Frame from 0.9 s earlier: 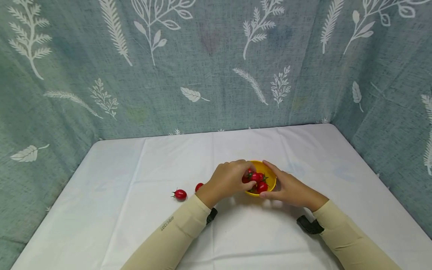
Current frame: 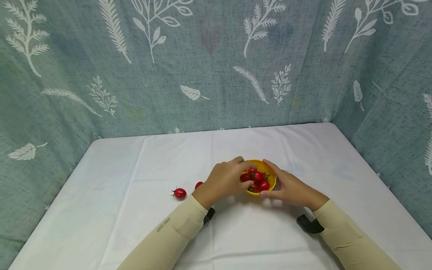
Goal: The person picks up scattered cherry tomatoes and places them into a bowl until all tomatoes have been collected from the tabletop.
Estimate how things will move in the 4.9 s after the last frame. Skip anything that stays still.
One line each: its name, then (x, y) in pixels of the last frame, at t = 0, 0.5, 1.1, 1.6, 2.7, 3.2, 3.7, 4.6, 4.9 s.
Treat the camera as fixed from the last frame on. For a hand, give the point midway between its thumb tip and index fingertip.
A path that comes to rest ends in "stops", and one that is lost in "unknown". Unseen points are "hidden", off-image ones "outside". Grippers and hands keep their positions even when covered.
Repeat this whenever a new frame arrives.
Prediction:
red cherry tomato: (199, 186) (199, 186) (199, 186) (202, 187) (217, 176) (238, 174) (242, 176) stops
left hand: (245, 176) (215, 176) (191, 184) (194, 189) (210, 178) (230, 176) (237, 177) (235, 180) (216, 180)

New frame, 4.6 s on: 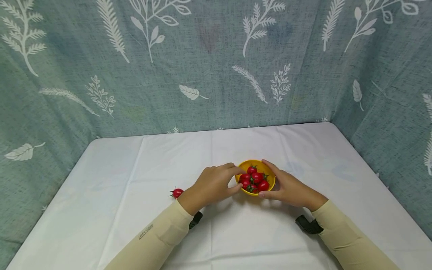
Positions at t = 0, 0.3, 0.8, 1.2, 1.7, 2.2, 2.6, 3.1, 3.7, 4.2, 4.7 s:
red cherry tomato: (178, 194) (178, 194) (178, 194) (178, 194) (179, 195) (178, 190) (189, 179) (217, 171) (240, 172) (242, 173) (245, 169)
left hand: (234, 180) (215, 180) (183, 189) (173, 194) (172, 196) (172, 192) (183, 181) (210, 173) (232, 173) (234, 175) (224, 176)

